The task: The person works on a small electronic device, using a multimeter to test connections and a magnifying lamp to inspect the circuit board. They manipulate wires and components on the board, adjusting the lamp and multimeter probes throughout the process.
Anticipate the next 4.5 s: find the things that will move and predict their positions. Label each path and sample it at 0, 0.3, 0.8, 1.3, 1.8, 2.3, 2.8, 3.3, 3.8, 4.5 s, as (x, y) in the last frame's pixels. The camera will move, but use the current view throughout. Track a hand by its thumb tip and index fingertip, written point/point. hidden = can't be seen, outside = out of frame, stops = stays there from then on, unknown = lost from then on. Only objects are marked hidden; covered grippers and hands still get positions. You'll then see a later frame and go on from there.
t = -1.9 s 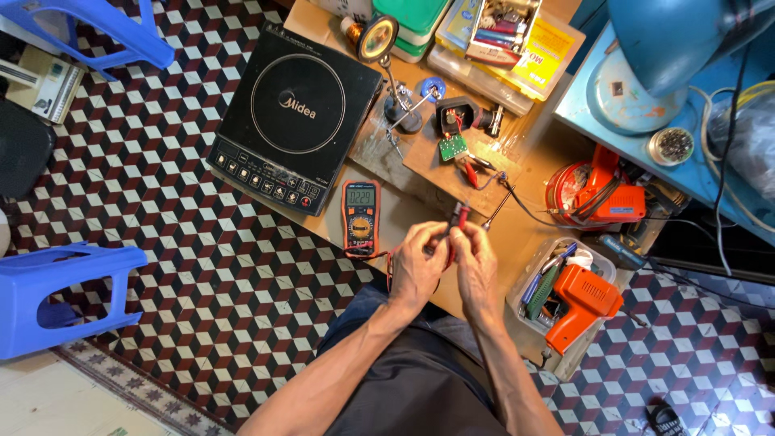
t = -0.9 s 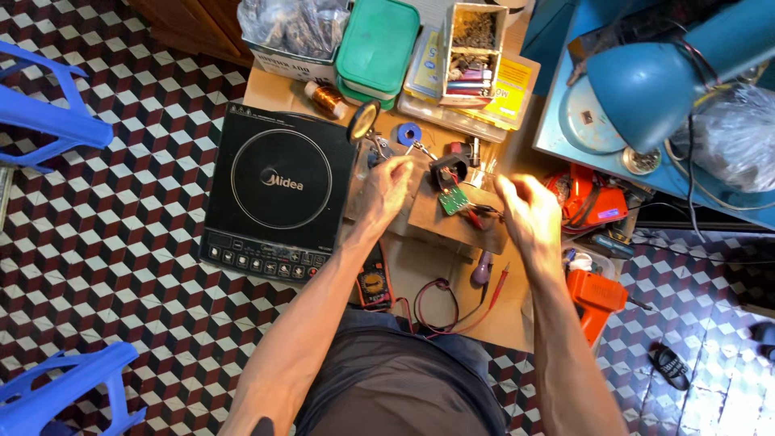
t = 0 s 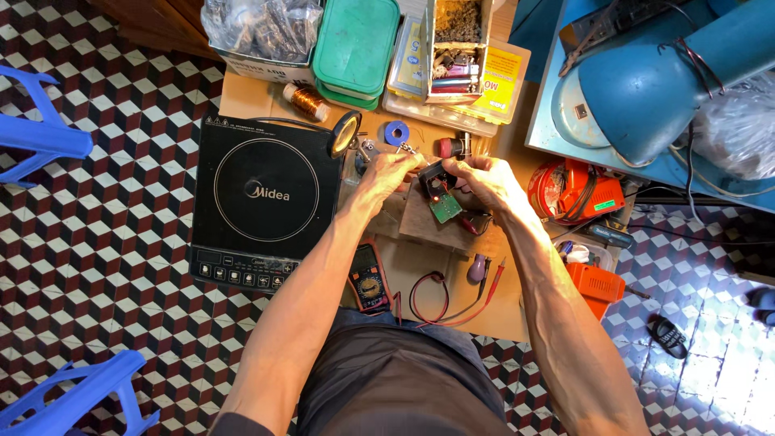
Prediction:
left hand: (417, 157)/(422, 166) (422, 167)/(428, 172) (423, 168)/(430, 171) (426, 172)/(426, 175) (428, 168)/(432, 173) (430, 165)/(436, 174) (434, 166)/(434, 178) (428, 172)/(433, 173) (428, 173)/(431, 173) (430, 165)/(440, 172)

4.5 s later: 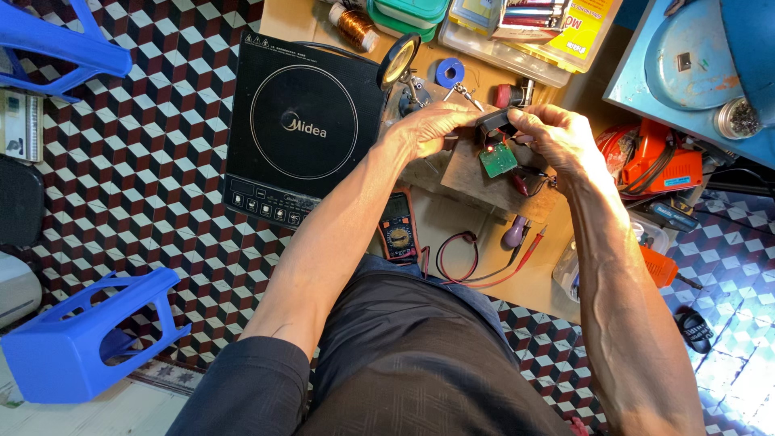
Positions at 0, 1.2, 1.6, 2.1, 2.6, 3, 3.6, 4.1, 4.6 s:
red multimeter probe: (532, 246) (532, 246) (532, 246) (532, 246) (532, 246) (537, 242) (563, 279) (594, 270) (568, 228)
black multimeter probe: (517, 247) (517, 247) (517, 247) (517, 247) (517, 247) (517, 247) (540, 255) (500, 211) (503, 199)
small black plastic device with wired green circuit board: (495, 128) (495, 128) (493, 127) (513, 140) stops
left hand: (483, 111)/(491, 122) (477, 116)/(486, 120) (475, 115)/(484, 121) (455, 113)/(470, 114) (495, 267)/(492, 271) (526, 286)/(515, 276) (550, 289)/(540, 273) (522, 256)/(513, 238) (526, 241)/(516, 234)
right hand: (512, 116)/(513, 123) (512, 116)/(513, 119) (521, 107)/(517, 118) (592, 278)/(574, 275) (528, 251)/(529, 262) (523, 250)/(529, 254) (550, 292)/(554, 283) (584, 277)/(565, 272) (574, 239)/(555, 232)

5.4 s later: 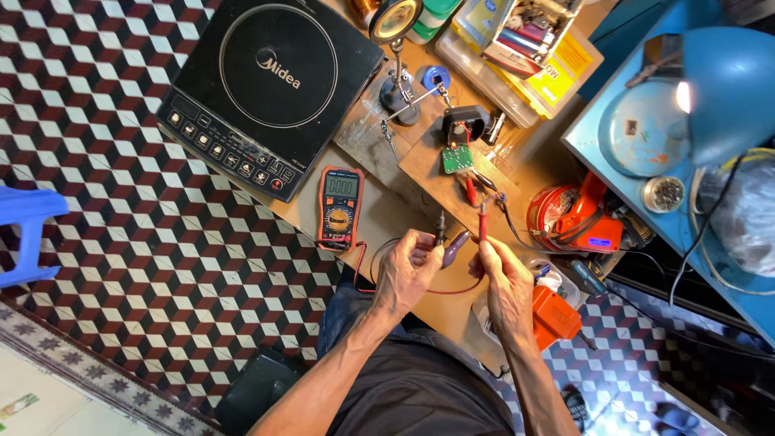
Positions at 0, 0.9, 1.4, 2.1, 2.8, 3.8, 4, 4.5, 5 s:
red multimeter probe: (482, 228) (487, 217) (482, 220) (472, 228) (469, 227) stops
black multimeter probe: (440, 231) (454, 227) (449, 218) (439, 205) (442, 200) stops
left hand: (442, 248)/(435, 243) (451, 232)/(444, 222) (449, 229)/(445, 227) (443, 226)/(436, 216) (444, 224)/(438, 214) (445, 219)/(440, 221) stops
right hand: (485, 247)/(473, 243) (489, 241)/(482, 236) (484, 240)/(474, 240) (471, 245)/(462, 241) (469, 244)/(461, 243) (468, 239)/(462, 242) stops

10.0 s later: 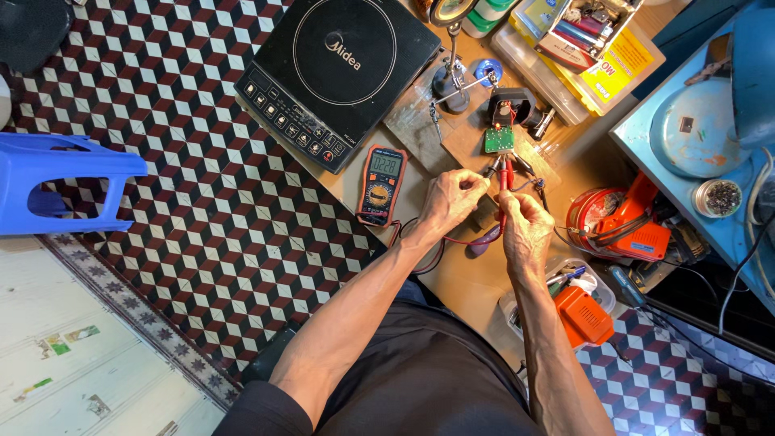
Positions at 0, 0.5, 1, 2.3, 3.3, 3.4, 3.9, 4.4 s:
red multimeter probe: (503, 180) (506, 183) (507, 182) (507, 183) (508, 184) (508, 187) (497, 254) (516, 271)
black multimeter probe: (488, 172) (489, 173) (489, 173) (490, 174) (490, 175) (491, 178) (493, 252) (504, 272)
left hand: (487, 182)/(482, 188) (488, 184)/(483, 189) (487, 183)/(483, 189) (488, 184)/(483, 189) (488, 185)/(484, 191) (488, 188)/(484, 193) (479, 269)/(486, 250) (477, 283)/(484, 254)
right hand: (506, 194)/(497, 202) (508, 197)/(499, 204) (508, 196)/(498, 204) (508, 196)/(499, 206) (508, 194)/(498, 203) (509, 199)/(499, 207) (489, 262)/(482, 257) (504, 276)/(498, 277)

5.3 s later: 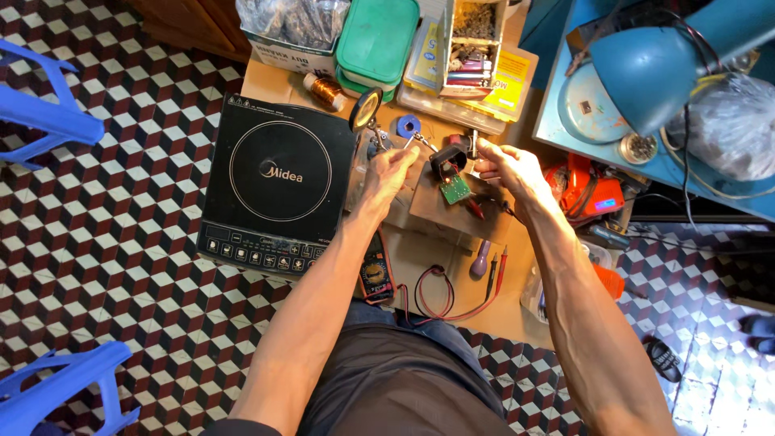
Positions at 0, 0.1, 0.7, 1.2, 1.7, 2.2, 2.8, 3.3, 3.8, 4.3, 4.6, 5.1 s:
left hand: (416, 151)/(414, 157) (419, 153)/(417, 161) (433, 157)/(426, 170) (432, 160)/(425, 174) (427, 162)/(425, 168) (429, 159)/(427, 165) (431, 157)/(421, 171) (426, 160)/(419, 169) (429, 155)/(423, 165) (404, 181)/(406, 183) (449, 284)/(456, 291) (496, 319)/(481, 311)
right hand: (483, 145)/(481, 159) (472, 139)/(472, 155) (453, 150)/(456, 165) (457, 152)/(458, 163) (460, 148)/(459, 161) (459, 148)/(459, 160) (460, 148)/(459, 160) (459, 148)/(458, 158) (469, 137)/(466, 150) (523, 287)/(516, 293) (493, 286)/(510, 282) (492, 297)/(492, 299)

